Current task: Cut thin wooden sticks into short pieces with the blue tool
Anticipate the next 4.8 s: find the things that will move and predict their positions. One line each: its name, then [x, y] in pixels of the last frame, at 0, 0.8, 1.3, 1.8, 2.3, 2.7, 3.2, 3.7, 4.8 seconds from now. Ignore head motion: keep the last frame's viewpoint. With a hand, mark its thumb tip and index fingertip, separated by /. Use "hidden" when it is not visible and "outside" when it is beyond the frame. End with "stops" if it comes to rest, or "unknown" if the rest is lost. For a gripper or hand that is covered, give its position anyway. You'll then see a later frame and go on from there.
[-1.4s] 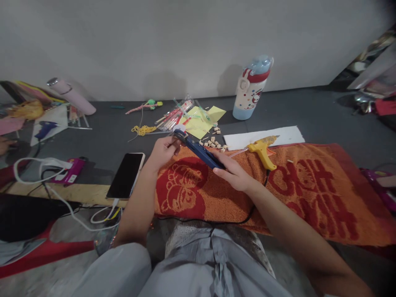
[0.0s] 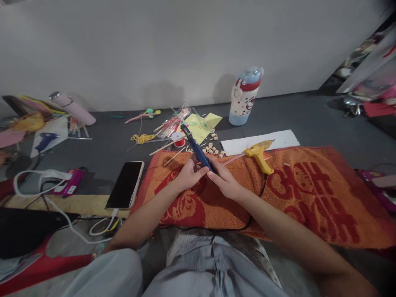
blue cutting pliers: [197, 149] [197, 150] [197, 150] [197, 149] [198, 151] [199, 151] [204, 151] [201, 154] [198, 158]
left hand: [209, 167]/[206, 157] [208, 165]/[206, 156] [208, 166]/[205, 155] [209, 167]/[208, 154] [210, 169]/[208, 154] [209, 167]/[207, 157] [193, 154]/[194, 157] [183, 141]/[183, 137] [179, 144]/[179, 142]
right hand: [208, 172]/[201, 156] [206, 171]/[201, 156] [204, 174]/[200, 156] [202, 175]/[198, 166] [203, 181]/[199, 164] [202, 178]/[200, 160] [204, 176]/[206, 159] [203, 180]/[204, 162] [203, 185]/[204, 165]

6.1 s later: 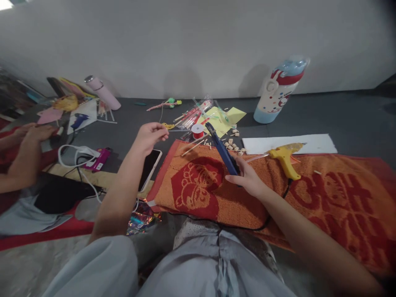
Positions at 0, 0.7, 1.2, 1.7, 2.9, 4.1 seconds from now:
blue cutting pliers: [222, 149] [240, 142] [238, 140] [229, 144] [216, 151] [220, 148]
left hand: [167, 132]/[165, 132] [209, 151]/[205, 153] [202, 142]/[203, 142] [200, 136]/[202, 133] [205, 140]/[203, 140] [204, 137]/[204, 138]
right hand: [223, 175]/[224, 157] [236, 165]/[236, 159] [234, 165]/[234, 157] [226, 169]/[230, 153] [224, 184]/[222, 155] [224, 174]/[225, 151]

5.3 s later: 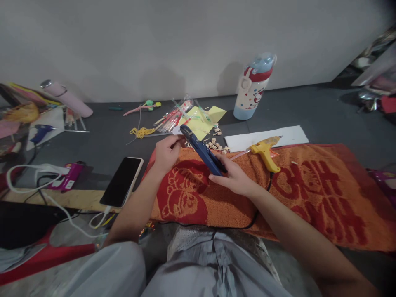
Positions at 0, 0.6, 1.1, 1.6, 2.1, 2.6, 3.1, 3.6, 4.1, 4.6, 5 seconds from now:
left hand: [180, 141]/[186, 140] [180, 142]/[186, 147] [180, 142]/[186, 142] [206, 156]/[199, 156] [217, 165]/[210, 154] [217, 165]/[210, 154] [214, 161]/[211, 152] [188, 139]/[187, 138] [187, 144]/[186, 142] [187, 140]/[187, 143] [185, 141]/[186, 148]
right hand: [208, 176]/[208, 157] [207, 178]/[208, 158] [207, 177]/[207, 160] [207, 171]/[207, 154] [205, 175]/[203, 157] [205, 175]/[203, 158] [206, 172]/[204, 155] [205, 177]/[205, 160] [207, 182]/[203, 165] [209, 177]/[210, 153] [212, 178]/[211, 152]

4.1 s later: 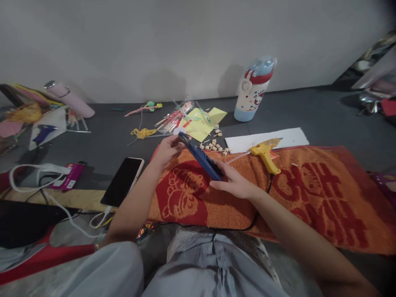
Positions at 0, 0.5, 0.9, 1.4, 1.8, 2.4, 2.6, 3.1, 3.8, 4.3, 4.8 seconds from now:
left hand: [188, 146]/[187, 143] [188, 141]/[187, 144] [186, 142]/[187, 149] [183, 146]/[185, 153] [187, 146]/[190, 137] [186, 148]/[186, 144] [189, 142]/[187, 144] [187, 141]/[187, 148] [182, 142]/[187, 140] [182, 143]/[187, 139] [182, 142]/[188, 144]
right hand: [208, 183]/[204, 166] [209, 178]/[211, 155] [212, 179]/[211, 153] [214, 184]/[211, 153] [213, 184]/[209, 154] [212, 186]/[206, 159] [211, 179]/[211, 153] [212, 181]/[211, 153] [212, 175]/[209, 154] stops

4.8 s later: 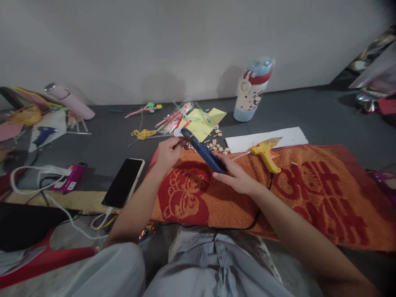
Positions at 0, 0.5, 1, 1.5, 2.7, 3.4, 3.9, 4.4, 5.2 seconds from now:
left hand: [183, 143]/[188, 144] [187, 142]/[188, 150] [185, 142]/[187, 149] [210, 157]/[206, 154] [212, 159]/[208, 149] [181, 144]/[182, 148] [179, 145]/[181, 148] [181, 145]/[182, 149] [184, 144]/[185, 148]
right hand: [213, 174]/[209, 154] [212, 175]/[209, 155] [213, 172]/[210, 154] [212, 170]/[209, 153] [208, 171]/[206, 154] [208, 174]/[206, 160] [209, 174]/[204, 163] [210, 174]/[205, 165] [216, 170]/[213, 175]

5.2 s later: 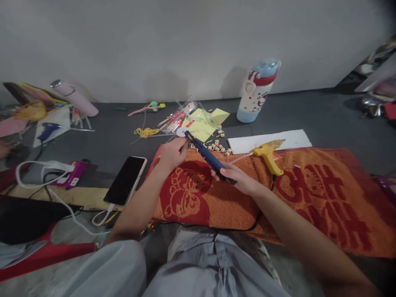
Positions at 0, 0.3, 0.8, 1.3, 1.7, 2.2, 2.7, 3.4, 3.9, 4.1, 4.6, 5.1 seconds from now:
blue cutting pliers: [207, 155] [209, 153] [217, 147] [216, 148] [215, 148] [215, 149] [215, 149] [206, 153] [203, 152] [203, 152] [204, 152] [211, 144]
left hand: [187, 143]/[188, 147] [185, 139]/[185, 144] [188, 140]/[184, 144] [189, 143]/[181, 153] [189, 144]/[182, 153] [190, 144]/[186, 140] [185, 141]/[186, 139] [185, 144]/[188, 141] [186, 145]/[188, 144] [186, 146]/[188, 145] [185, 145]/[187, 146] [196, 148]/[192, 154]
right hand: [218, 170]/[215, 175] [218, 168]/[215, 173] [225, 159]/[221, 164] [224, 161]/[220, 165] [224, 161]/[219, 168] [223, 161]/[219, 169] [222, 161]/[218, 168] [211, 177]/[210, 157] [212, 176]/[210, 159] [212, 176]/[210, 159] [212, 173]/[209, 161] [216, 166]/[214, 154]

